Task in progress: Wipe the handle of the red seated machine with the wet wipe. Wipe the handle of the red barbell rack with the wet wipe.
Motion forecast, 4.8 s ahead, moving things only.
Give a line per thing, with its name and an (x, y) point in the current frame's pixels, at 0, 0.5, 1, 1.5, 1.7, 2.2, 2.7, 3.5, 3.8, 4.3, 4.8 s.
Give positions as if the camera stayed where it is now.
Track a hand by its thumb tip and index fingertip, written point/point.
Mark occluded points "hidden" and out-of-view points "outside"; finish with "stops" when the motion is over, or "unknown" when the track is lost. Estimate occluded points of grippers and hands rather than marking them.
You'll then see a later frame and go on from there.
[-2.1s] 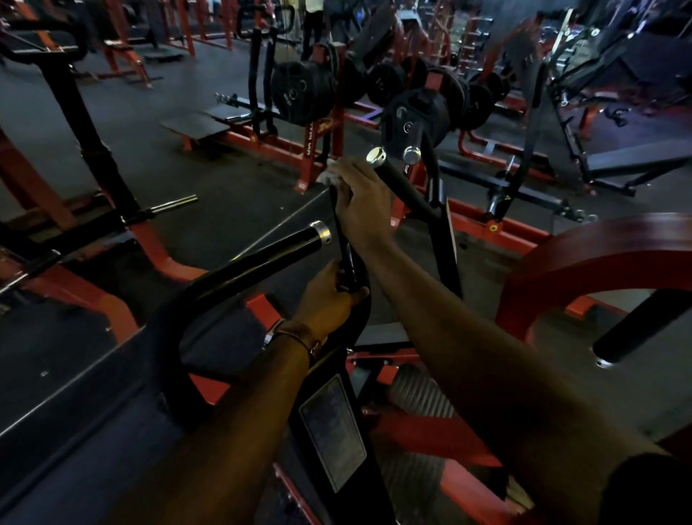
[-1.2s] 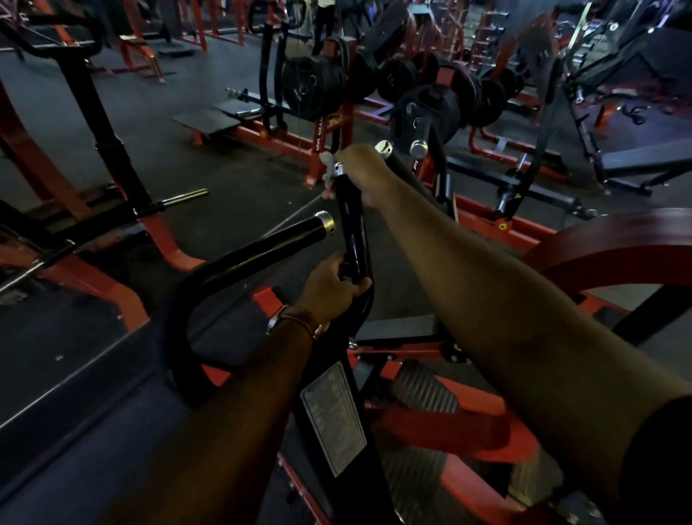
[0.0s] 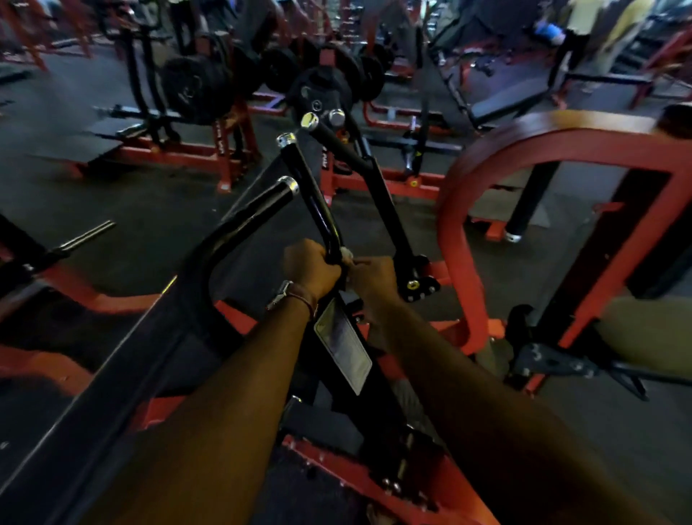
crumpled white wet wipe: (346, 257) (510, 305) outside outside outside outside outside outside outside (617, 114) (533, 95)
left hand: (341, 259)/(330, 265) (495, 303)/(494, 292) outside outside outside outside outside outside outside (617, 119)/(613, 116) (532, 96)/(531, 90)
right hand: (346, 260)/(348, 273) (503, 300)/(494, 303) outside outside outside outside outside outside outside (624, 117)/(618, 113) (536, 93)/(530, 93)

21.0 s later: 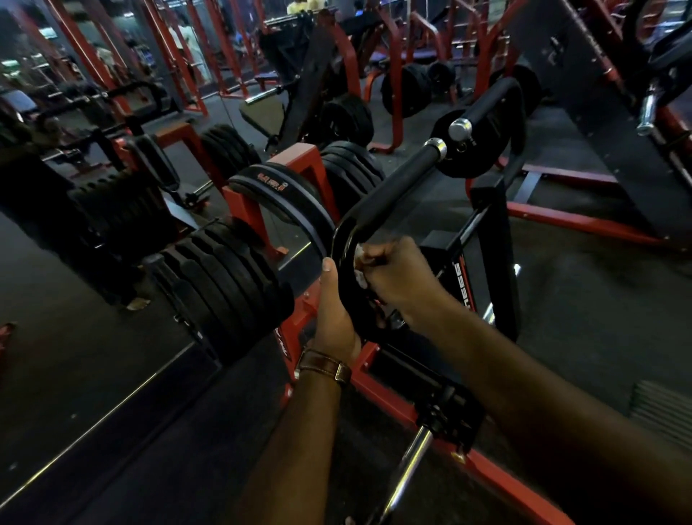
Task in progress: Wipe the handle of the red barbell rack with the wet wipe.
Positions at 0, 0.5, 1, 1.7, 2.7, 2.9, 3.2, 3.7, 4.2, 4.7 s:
crumpled white wet wipe: (360, 263) (344, 248) (336, 207) (402, 202) (366, 188) (344, 209) (365, 192) (404, 211) (397, 221) (374, 182)
right hand: (357, 255)/(349, 269) (363, 251)/(367, 251) (360, 192)/(356, 197) (396, 209)/(380, 214) (381, 197)/(377, 190) (361, 215)/(357, 217) (376, 217)/(371, 193) (387, 223)/(385, 217) (394, 212)/(389, 221) (381, 176)/(381, 192)

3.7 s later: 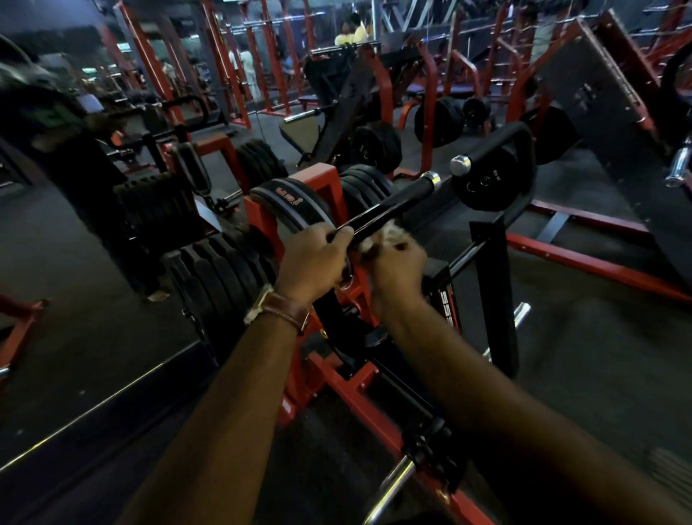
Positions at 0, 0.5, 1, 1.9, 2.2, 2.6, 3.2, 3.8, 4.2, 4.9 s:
crumpled white wet wipe: (387, 235) (378, 243) (362, 205) (405, 188) (387, 232) (415, 214) (397, 183) (435, 177) (414, 214) (367, 195)
left hand: (344, 223)/(344, 251) (360, 220)/(337, 228) (365, 234)/(339, 224) (370, 231)/(340, 229) (369, 224)/(339, 227) (365, 222)/(340, 230) (358, 222)/(341, 227) (358, 239)/(344, 217) stops
right hand: (372, 244)/(368, 239) (377, 235)/(370, 242) (369, 201)/(368, 215) (413, 207)/(409, 195) (389, 227)/(398, 218) (401, 221)/(414, 211) (402, 189)/(399, 197) (436, 194)/(434, 188) (412, 221)/(416, 210) (388, 202)/(384, 195)

